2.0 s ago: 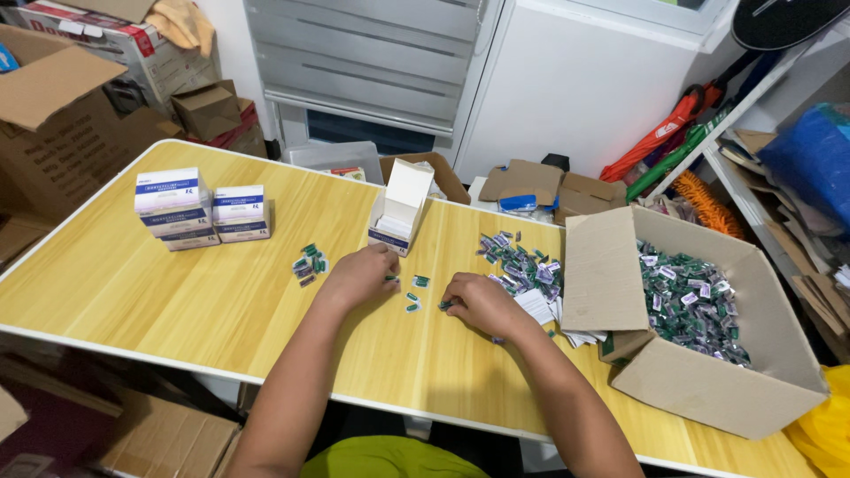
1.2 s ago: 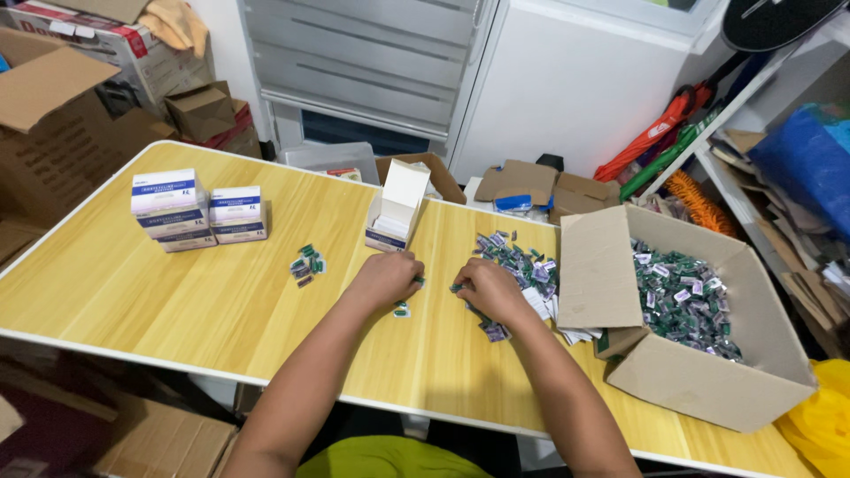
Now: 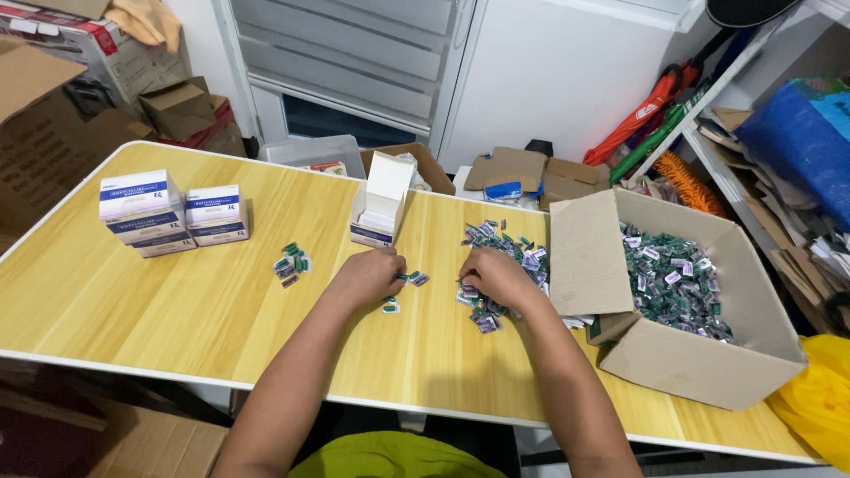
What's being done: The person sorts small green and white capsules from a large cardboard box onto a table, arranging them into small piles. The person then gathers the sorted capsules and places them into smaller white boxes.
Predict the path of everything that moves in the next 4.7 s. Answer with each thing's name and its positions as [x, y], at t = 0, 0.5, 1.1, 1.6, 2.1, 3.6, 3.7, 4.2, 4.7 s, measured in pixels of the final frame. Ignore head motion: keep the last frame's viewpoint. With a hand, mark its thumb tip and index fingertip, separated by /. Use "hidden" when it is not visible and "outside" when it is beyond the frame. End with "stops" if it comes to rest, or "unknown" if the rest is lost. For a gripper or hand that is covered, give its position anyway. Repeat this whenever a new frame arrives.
bunch of green and white capsules: hidden hidden [397, 303] [397, 303] [397, 303] [400, 310] [384, 309] [305, 299] [224, 289]
green capsule in blister: [417, 279] [417, 279] [417, 279] [417, 279] [389, 278] hidden hidden hidden hidden
left hand: [398, 285]/[396, 276] [398, 276]/[395, 269] [372, 276]/[370, 264] [366, 295]/[362, 285] [368, 298]/[365, 287] [419, 315]/[404, 284] [412, 310]/[404, 296] [239, 280]/[229, 278] [213, 273]/[207, 268]
right hand: [467, 283]/[465, 276] [450, 269]/[449, 264] [414, 312]/[412, 306] [421, 304]/[419, 298] [397, 309]/[395, 298] [427, 281]/[422, 275] [426, 284]/[421, 278] [426, 286]/[424, 279] [441, 276]/[436, 268]

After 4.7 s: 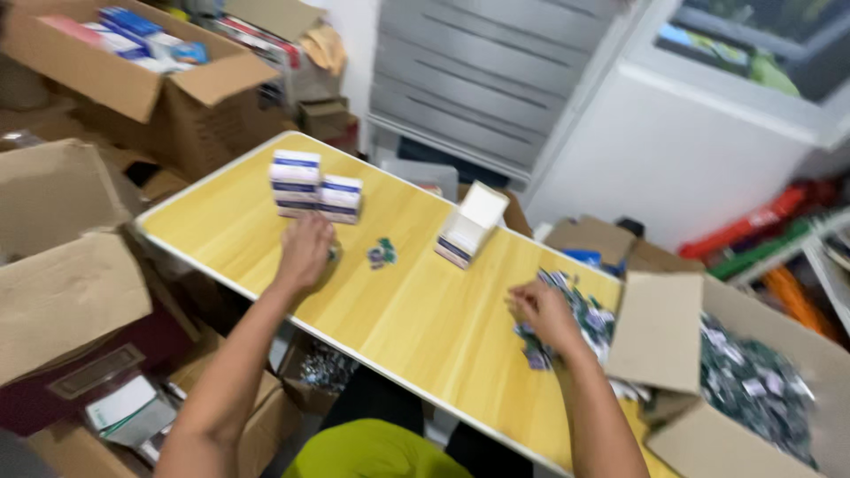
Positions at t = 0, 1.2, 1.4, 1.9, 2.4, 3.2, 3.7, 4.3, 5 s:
bunch of green and white capsules: [332, 254] [314, 259] stops
pair of green capsules in blisters: hidden hidden hidden hidden [514, 302] [480, 321] [461, 324] stops
left hand: [334, 236]/[329, 231] [523, 308]/[531, 295] [510, 310]/[523, 293] [480, 312]/[481, 303] [471, 315]/[471, 304] [463, 307]/[463, 293] [471, 306]/[459, 293] [474, 291]/[466, 281] [471, 282]/[464, 278]
right hand: [516, 301]/[512, 294] [551, 310]/[544, 303] [547, 313]/[543, 303] [562, 297]/[557, 292] [515, 303]/[519, 294] [485, 332]/[484, 314] [553, 284]/[552, 272] [528, 282]/[528, 274] [540, 272]/[543, 264]

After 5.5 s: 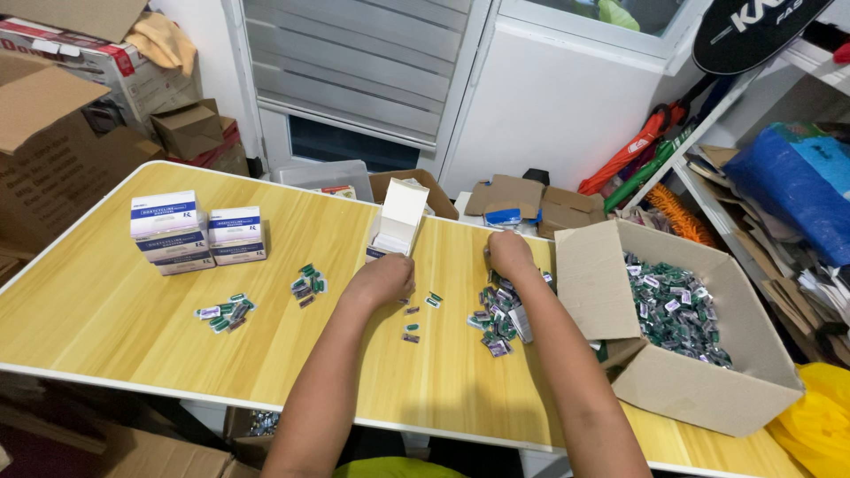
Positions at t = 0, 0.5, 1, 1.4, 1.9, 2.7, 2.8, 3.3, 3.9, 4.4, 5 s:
left hand: [408, 280]/[403, 279] [406, 286]/[403, 281] [402, 286]/[402, 279] [401, 283]/[400, 279] [398, 297]/[399, 291] [389, 295]/[393, 289] [389, 295]/[393, 289] [396, 280]/[392, 283] [389, 301]/[391, 292] [399, 289]/[393, 281] [398, 287]/[391, 282]
right hand: [494, 251]/[494, 248] [458, 281]/[457, 276] [468, 275]/[465, 268] [457, 286]/[461, 281] [435, 302]/[433, 297] [444, 291]/[447, 287] [444, 291]/[446, 288] [413, 344]/[411, 321] [430, 309]/[426, 300] [445, 291]/[446, 286] [489, 247]/[490, 241]

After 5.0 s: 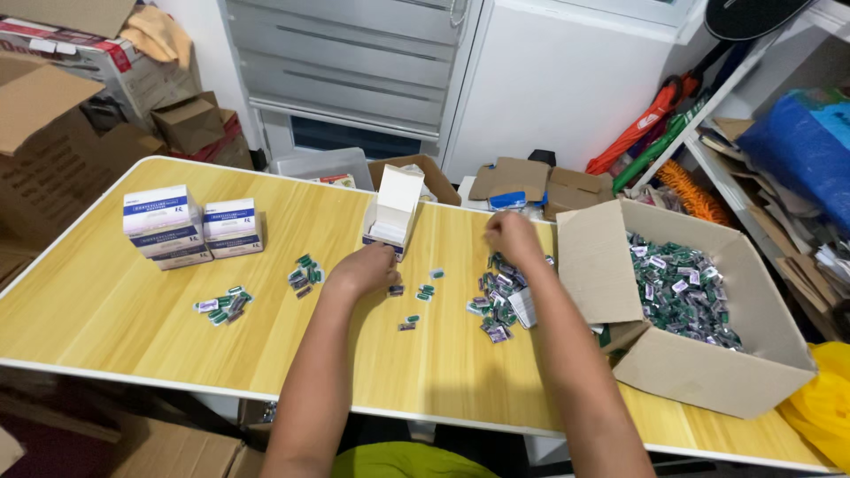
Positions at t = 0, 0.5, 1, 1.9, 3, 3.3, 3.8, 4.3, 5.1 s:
pair of green capsules in blisters: [425, 292] [425, 292] [425, 292] [425, 292] [414, 304] stops
pair of dark capsules in blisters: hidden [464, 251] [426, 337] [423, 345] stops
green capsule in blister: [436, 274] [436, 274] [436, 274] [436, 274] [436, 274] [436, 274] [436, 274] [436, 274] [422, 286]
left hand: [394, 277]/[388, 272] [391, 277]/[385, 271] [387, 293]/[385, 278] [382, 282]/[386, 277] [380, 288]/[384, 276] [380, 287]/[384, 277] [381, 287]/[382, 277] [379, 283]/[383, 276] [385, 291]/[381, 283]
right hand: [487, 234]/[488, 228] [468, 253]/[469, 249] [432, 341]/[433, 332] [435, 289]/[437, 279] [417, 323]/[416, 302] [418, 309]/[415, 299] [413, 304]/[414, 300] [392, 318]/[392, 304] [426, 288]/[429, 276]

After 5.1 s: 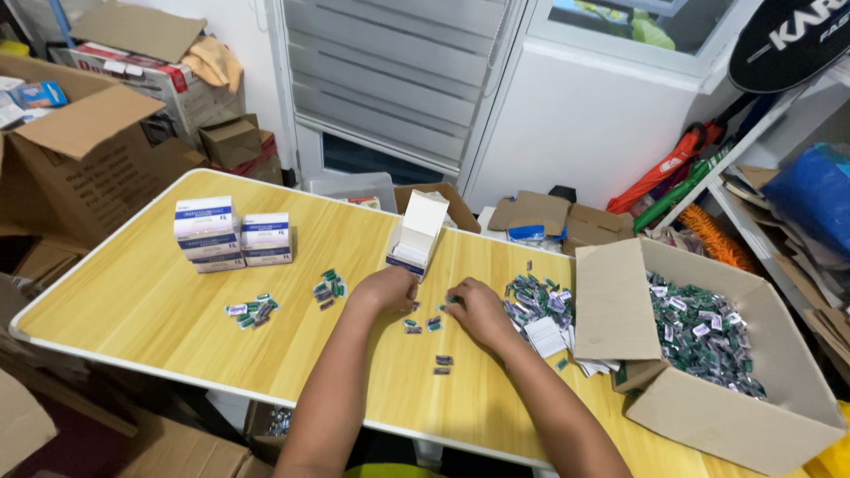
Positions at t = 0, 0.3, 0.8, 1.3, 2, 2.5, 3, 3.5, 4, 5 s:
bunch of green and white capsules: hidden hidden hidden hidden [434, 325] [434, 325] [436, 319] [441, 327] [412, 333] [333, 350]
pair of dark capsules in blisters: [442, 365] [442, 365] [442, 365] [442, 365] [442, 365] [442, 365] [448, 334] hidden hidden hidden
left hand: [408, 310]/[404, 301] [404, 313]/[405, 302] [401, 302]/[406, 296] [402, 315]/[407, 299] [404, 310]/[404, 300] [409, 303]/[402, 298] [418, 310]/[415, 296] [451, 365]/[423, 283] [440, 338]/[440, 329] [397, 346]/[386, 325]
right hand: [448, 309]/[451, 297] [445, 307]/[445, 297] [450, 313]/[447, 303] [446, 308]/[433, 303] [468, 298]/[461, 297] [459, 330]/[451, 336] [450, 344]/[444, 322] [455, 305]/[443, 293] [456, 301]/[447, 291] [529, 276]/[526, 266]

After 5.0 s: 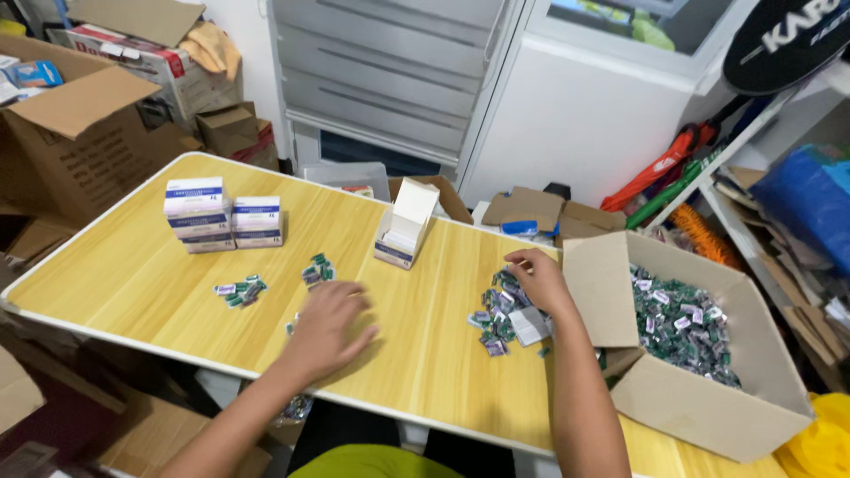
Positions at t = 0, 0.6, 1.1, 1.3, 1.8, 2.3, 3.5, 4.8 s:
pair of dark capsules in blisters: hidden hidden hidden hidden [492, 282] [432, 301] stops
left hand: [375, 328]/[365, 308] [453, 296]/[461, 283] [443, 309]/[443, 301] [425, 306]/[425, 295] [426, 314]/[423, 301] [427, 336]/[424, 316] [418, 299]/[411, 291] [432, 281]/[424, 282]
right hand: [511, 268]/[509, 259] [497, 286]/[493, 277] [480, 293]/[471, 277] [466, 291]/[465, 290] [482, 301]/[475, 290] [471, 295]/[470, 285] [458, 308]/[460, 300] [488, 313]/[476, 304]

